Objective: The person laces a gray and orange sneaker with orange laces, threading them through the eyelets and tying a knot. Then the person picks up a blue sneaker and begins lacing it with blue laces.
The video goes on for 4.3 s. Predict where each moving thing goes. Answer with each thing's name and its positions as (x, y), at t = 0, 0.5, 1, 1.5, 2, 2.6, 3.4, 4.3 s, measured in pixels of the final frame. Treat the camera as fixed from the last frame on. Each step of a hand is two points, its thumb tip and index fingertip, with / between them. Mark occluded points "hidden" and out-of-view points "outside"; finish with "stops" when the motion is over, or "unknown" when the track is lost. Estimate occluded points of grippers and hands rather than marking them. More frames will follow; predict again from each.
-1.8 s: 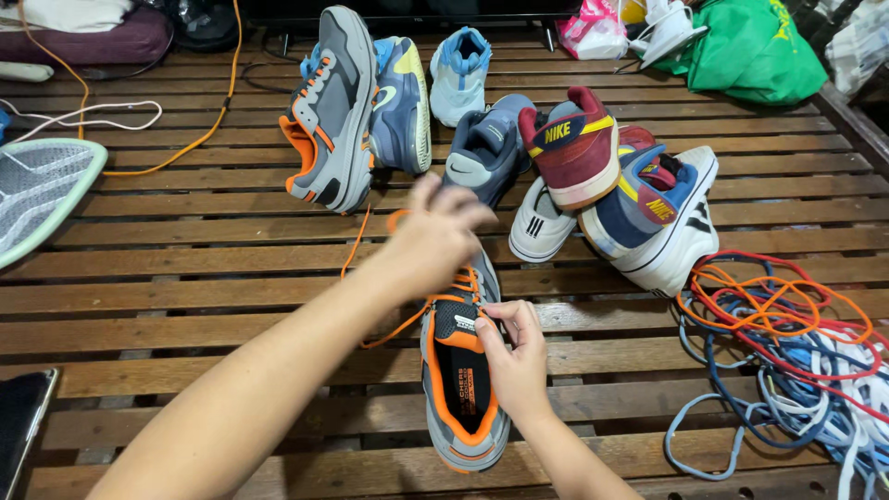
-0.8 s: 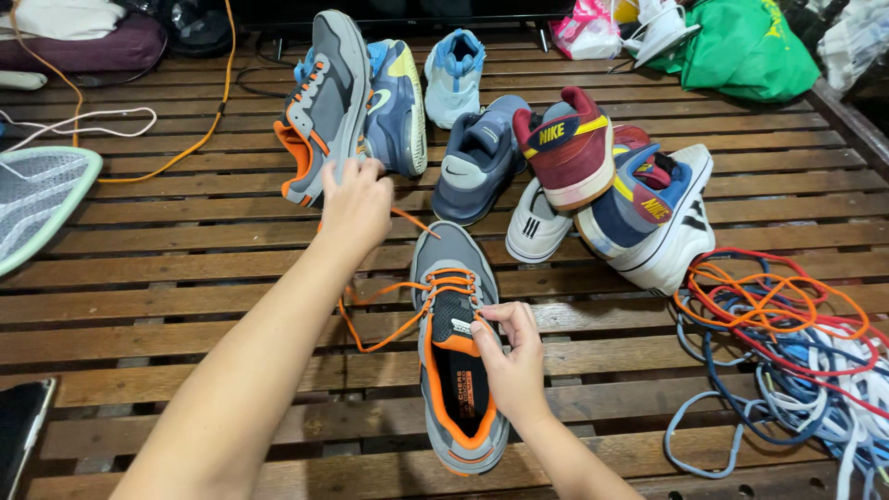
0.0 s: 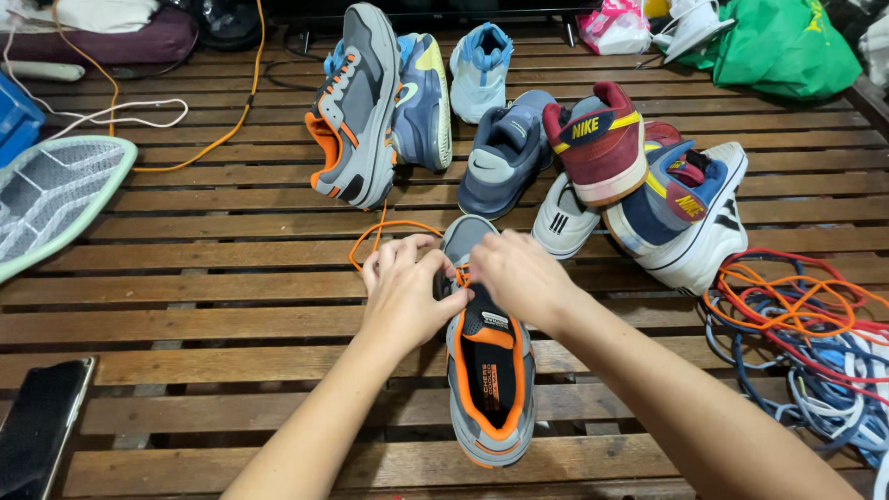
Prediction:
orange shoelace: (460, 275) (453, 270) (461, 275) (478, 271) (467, 276) (481, 267) (496, 265) (468, 273)
left hand: (468, 299)/(446, 279) (470, 300)/(449, 287) (473, 301)/(454, 297) (471, 299)/(453, 295) (470, 299)/(458, 297) (482, 310)/(457, 297) (475, 261)/(477, 254) (463, 247)/(475, 216)
right hand: (482, 273)/(481, 270) (477, 278)/(472, 273) (487, 280)/(481, 270) (542, 223)/(543, 216) (476, 289)/(475, 281) (525, 211)/(524, 206) (497, 294)/(506, 257) (499, 293)/(511, 259)

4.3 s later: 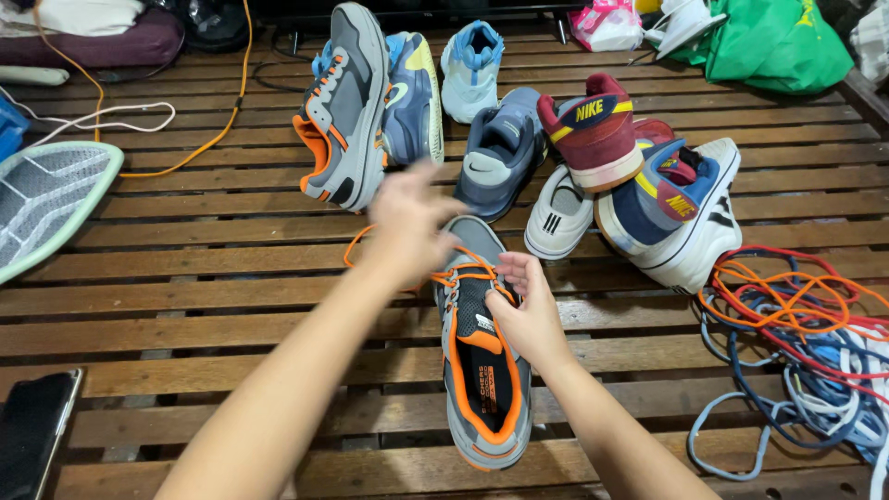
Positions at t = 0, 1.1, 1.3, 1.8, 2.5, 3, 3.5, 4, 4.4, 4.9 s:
orange shoelace: (458, 272) (428, 271) (419, 274) (443, 274) (446, 273) (449, 272) (466, 256) (448, 275) (448, 276) (543, 203)
left hand: (454, 245)/(465, 215) (390, 189)/(393, 187) (369, 203)/(367, 194) (473, 303)/(453, 235) (475, 302)/(446, 237) (475, 301)/(443, 241) (477, 298)/(444, 243) (475, 296)/(440, 243) (474, 297)/(438, 248) (482, 297)/(446, 241)
right hand: (491, 291)/(502, 256) (488, 286)/(498, 267) (489, 289)/(490, 271) (476, 263)/(476, 259) (483, 257)/(475, 249) (463, 274)/(458, 265) (514, 215)/(509, 186) (461, 273)/(461, 265) (468, 274)/(464, 265) (606, 124)/(615, 98)

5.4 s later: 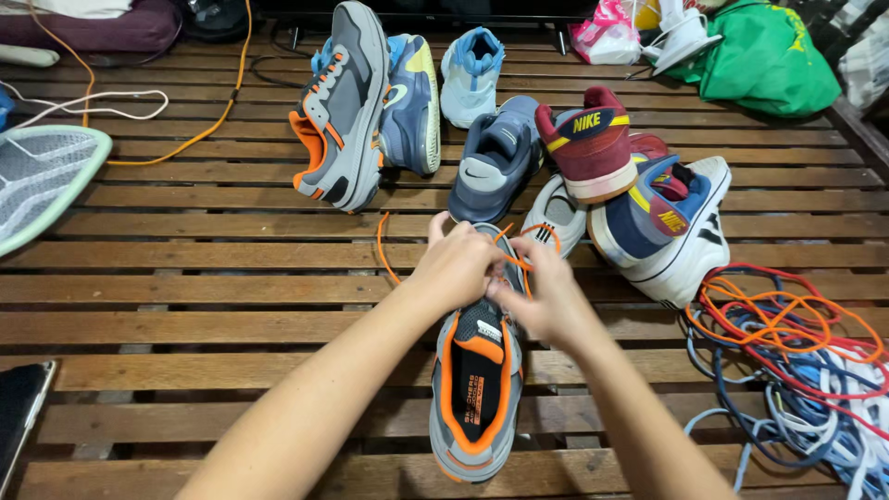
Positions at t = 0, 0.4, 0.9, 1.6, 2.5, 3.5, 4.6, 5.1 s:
orange shoelace: (508, 254) (473, 222) (477, 257) (436, 198) (449, 269) (460, 267) (452, 243) (447, 253)
left hand: (490, 286)/(494, 277) (439, 172)/(445, 152) (448, 246)/(500, 232) (396, 103)/(402, 98) (436, 276)/(447, 266) (445, 259)/(452, 252) (430, 261)/(478, 226) (436, 247)/(443, 243)
right hand: (498, 289)/(515, 243) (479, 306)/(514, 244) (475, 301)/(541, 234) (479, 305)/(500, 260) stops

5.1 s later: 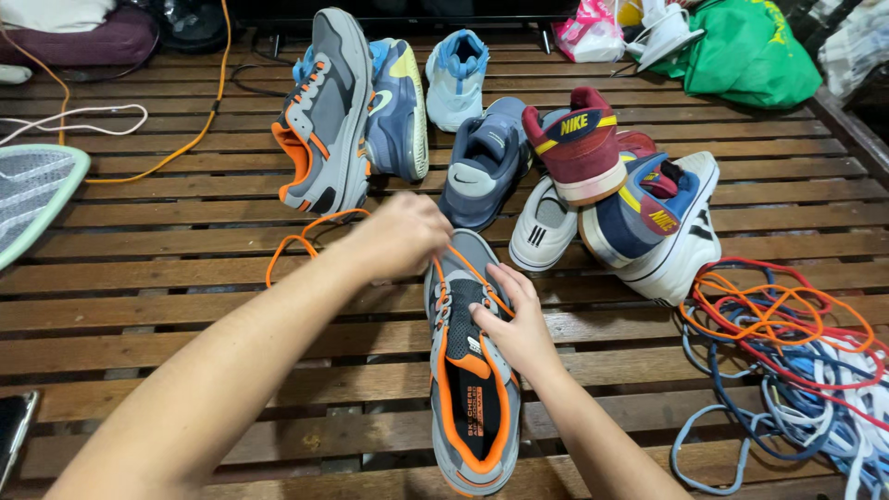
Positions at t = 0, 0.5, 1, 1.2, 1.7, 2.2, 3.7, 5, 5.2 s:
gray and orange sneaker: (471, 361) (473, 365) (475, 362) (477, 361) (477, 356) (494, 360) (439, 326) (297, 158) (297, 158)
gray and orange sneaker: (324, 117) (324, 117) (324, 117) (332, 116) (317, 120) (317, 120) (351, 147) (234, 180) (234, 180)
orange shoelace: (442, 260) (349, 240) (353, 223) (376, 218) (416, 230) (563, 307) (766, 300) stops
slate blue Nike sneaker: (397, 111) (397, 111) (397, 111) (397, 111) (397, 111) (397, 111) (397, 111) (392, 99) (382, 96)
slate blue Nike sneaker: (486, 161) (486, 161) (486, 161) (486, 161) (486, 161) (486, 161) (486, 161) (460, 197) (462, 194)
left hand: (430, 254)/(437, 250) (474, 283)/(488, 266) (355, 186)/(341, 179) (363, 244)/(338, 208) (398, 250)/(401, 244) (611, 300)/(610, 279) (358, 239)/(343, 211) (406, 163)/(362, 143) (371, 124)/(326, 129)
right hand: (476, 310)/(489, 269) (476, 308)/(496, 266) (480, 308)/(500, 267) (484, 308)/(501, 268) (478, 299)/(516, 239) (630, 290)/(621, 293) (477, 365)/(464, 286) (441, 253)/(470, 245) (439, 245)/(469, 239)

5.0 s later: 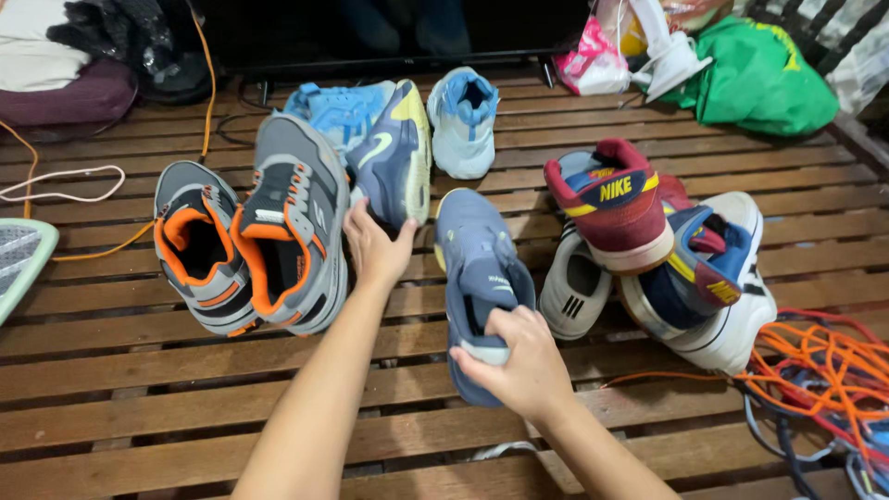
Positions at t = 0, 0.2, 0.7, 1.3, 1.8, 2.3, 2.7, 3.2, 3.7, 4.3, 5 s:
slate blue Nike sneaker: (392, 156) (380, 152) (385, 188) (415, 436) (425, 424) (436, 458) stops
slate blue Nike sneaker: (482, 289) (484, 284) (490, 287) (583, 463) (559, 453) (552, 475) stops
gray-blue shoelace: outside outside outside outside outside outside outside outside (674, 439) outside (345, 485)
left hand: (409, 227)/(358, 205) (368, 186)/(318, 189) (421, 266)/(404, 232) outside outside outside outside (830, 426)/(828, 423) (460, 306)/(489, 339) outside (99, 464)/(79, 451)
right hand: (460, 357)/(495, 346) (457, 346)/(494, 338) (446, 344)/(483, 340) outside outside outside outside outside outside outside outside

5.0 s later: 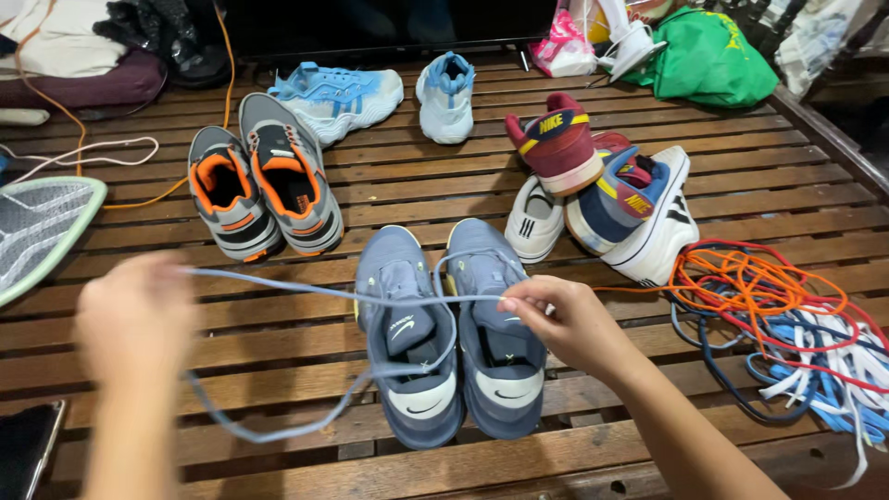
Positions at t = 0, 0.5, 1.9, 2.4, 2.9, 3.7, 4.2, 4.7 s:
slate blue Nike sneaker: (407, 333) (406, 328) (407, 328) (405, 333) (405, 334) (402, 315) (402, 315) (425, 331)
slate blue Nike sneaker: (496, 326) (496, 326) (496, 326) (496, 326) (496, 326) (501, 323) (424, 163) (427, 170)
gray-blue shoelace: (340, 294) (260, 336) (251, 329) (245, 337) (246, 337) (289, 283) (424, 260) (402, 367)
left hand: (181, 264)/(167, 260) (337, 275)/(338, 269) (373, 264)/(368, 266) (373, 266)/(373, 264) (393, 269)/(377, 252) (473, 219)/(447, 222) (340, 137)/(325, 155) (405, 259)/(397, 250)
right hand: (508, 306)/(507, 305) (402, 272)/(391, 262) (390, 268)/(391, 264) (397, 268)/(399, 266) (404, 268)/(402, 268) (498, 243)/(505, 246) (499, 294)/(494, 265) (426, 278)/(425, 267)

